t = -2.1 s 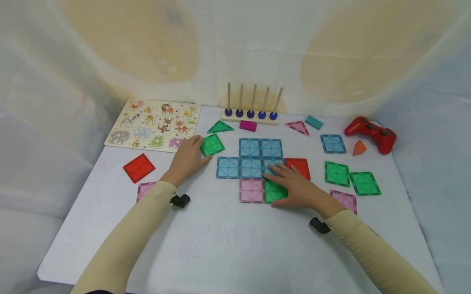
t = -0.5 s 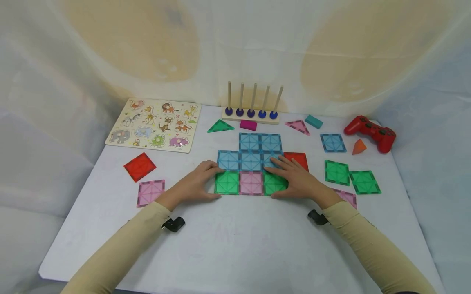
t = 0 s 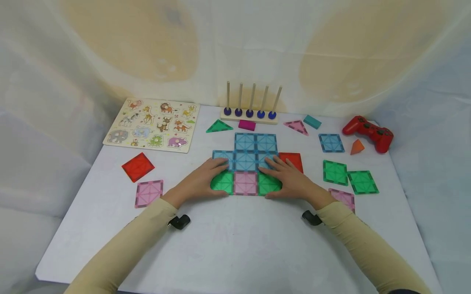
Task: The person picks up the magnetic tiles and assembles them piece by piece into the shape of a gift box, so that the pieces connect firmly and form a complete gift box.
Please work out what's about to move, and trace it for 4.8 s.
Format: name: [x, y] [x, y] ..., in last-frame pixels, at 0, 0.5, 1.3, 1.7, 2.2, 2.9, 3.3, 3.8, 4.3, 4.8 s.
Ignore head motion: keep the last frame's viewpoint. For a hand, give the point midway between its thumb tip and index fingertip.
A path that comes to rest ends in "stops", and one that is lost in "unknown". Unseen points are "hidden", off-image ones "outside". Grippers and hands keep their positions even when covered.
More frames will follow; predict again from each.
pink square magnetic tile: [342, 200] [342, 200] [341, 201] [341, 201] [340, 202] [299, 195] [276, 201] [267, 207] stops

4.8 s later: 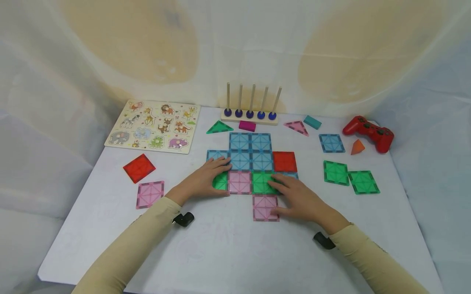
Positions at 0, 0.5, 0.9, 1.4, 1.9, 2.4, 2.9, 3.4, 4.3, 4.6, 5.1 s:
green square magnetic tile: [336, 173] [336, 173] [335, 173] [323, 172] [285, 183] [255, 194] [242, 204] [237, 205] stops
right hand: [272, 197] [320, 174] [330, 174] [318, 172] [280, 184] [250, 196] [236, 206] [231, 205] [244, 204] [256, 197] [290, 181]

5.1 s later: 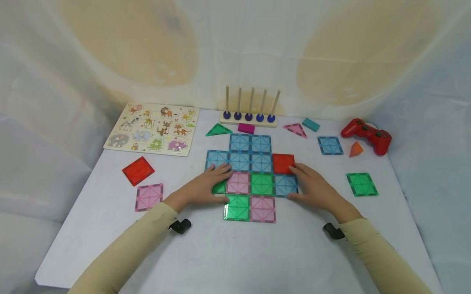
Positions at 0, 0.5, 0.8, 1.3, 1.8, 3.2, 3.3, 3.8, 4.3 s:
green square magnetic tile: [217, 185] [217, 185] [217, 185] [217, 185] [217, 185] [215, 182] [216, 182] [222, 171] [220, 168]
pink square magnetic tile: [263, 209] [263, 209] [263, 209] [265, 206] [264, 196] [266, 192] [266, 192] [263, 196] [262, 196]
green square magnetic tile: [237, 207] [237, 207] [237, 208] [238, 204] [238, 195] [239, 190] [239, 190] [237, 186] [237, 186]
left hand: [232, 186] [237, 200] [237, 199] [237, 194] [235, 182] [228, 178] [228, 177] [231, 168] [230, 175]
right hand: [289, 183] [292, 182] [292, 182] [293, 179] [288, 176] [280, 149] [278, 149] [286, 159] [286, 161]

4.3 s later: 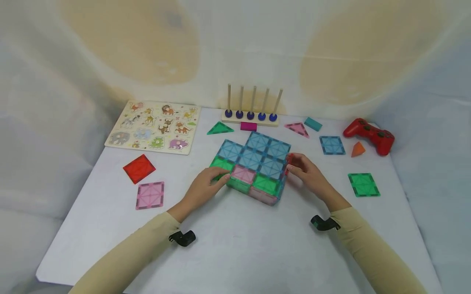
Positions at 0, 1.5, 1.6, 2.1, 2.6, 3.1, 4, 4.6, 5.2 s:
green square magnetic tile: [222, 167] [233, 154] [233, 154] [234, 153] [237, 147] stops
pink square magnetic tile: [263, 196] [254, 194] [254, 194] [248, 194] [232, 188] stops
green square magnetic tile: [238, 185] [239, 175] [239, 175] [237, 172] [229, 165] stops
left hand: [231, 174] [235, 163] [235, 164] [234, 161] [230, 152] [223, 144] [227, 139] [228, 135] [232, 139]
right hand: [288, 160] [303, 165] [308, 158] [307, 159] [305, 175] [302, 173] [302, 172] [303, 170] [301, 168]

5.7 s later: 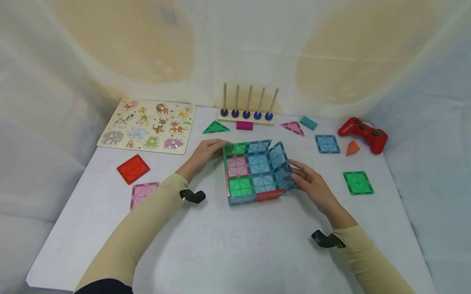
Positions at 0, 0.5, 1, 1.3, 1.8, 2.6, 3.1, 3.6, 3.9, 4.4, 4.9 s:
multicolored magnetic tile assembly: [251, 175] [251, 175] [251, 174] [250, 174] [252, 168] [252, 164] stops
green square magnetic tile: [235, 149] [235, 149] [236, 150] [235, 150] [239, 143] [241, 138] stops
pink square magnetic tile: [227, 188] [227, 188] [228, 187] [228, 187] [226, 178] [227, 172] stops
green square magnetic tile: [225, 163] [225, 163] [225, 162] [225, 162] [227, 154] [229, 149] stops
left hand: [229, 143] [229, 144] [228, 148] [225, 155] [229, 147] [230, 148] [230, 151] [230, 149] [229, 148] [230, 140] [233, 134]
right hand: [291, 167] [283, 173] [282, 171] [281, 170] [280, 167] [278, 169] [278, 168] [285, 169] [306, 169] [345, 170] [360, 182]

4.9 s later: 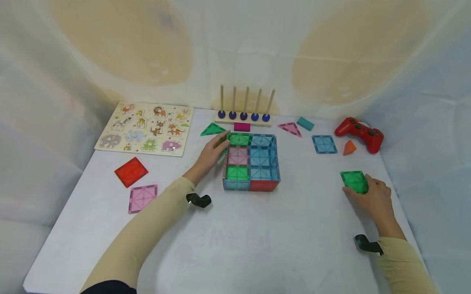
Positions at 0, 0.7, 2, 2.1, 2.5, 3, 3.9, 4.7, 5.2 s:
multicolored magnetic tile assembly: [249, 164] [255, 172] stops
green square magnetic tile: [239, 140] [244, 146] stops
pink square magnetic tile: [224, 173] [229, 180] stops
green square magnetic tile: [227, 150] [231, 157] stops
green square magnetic tile: [355, 182] [333, 172] [271, 156] stops
right hand: [357, 181] [334, 173] [273, 157] [273, 156] [277, 155] stops

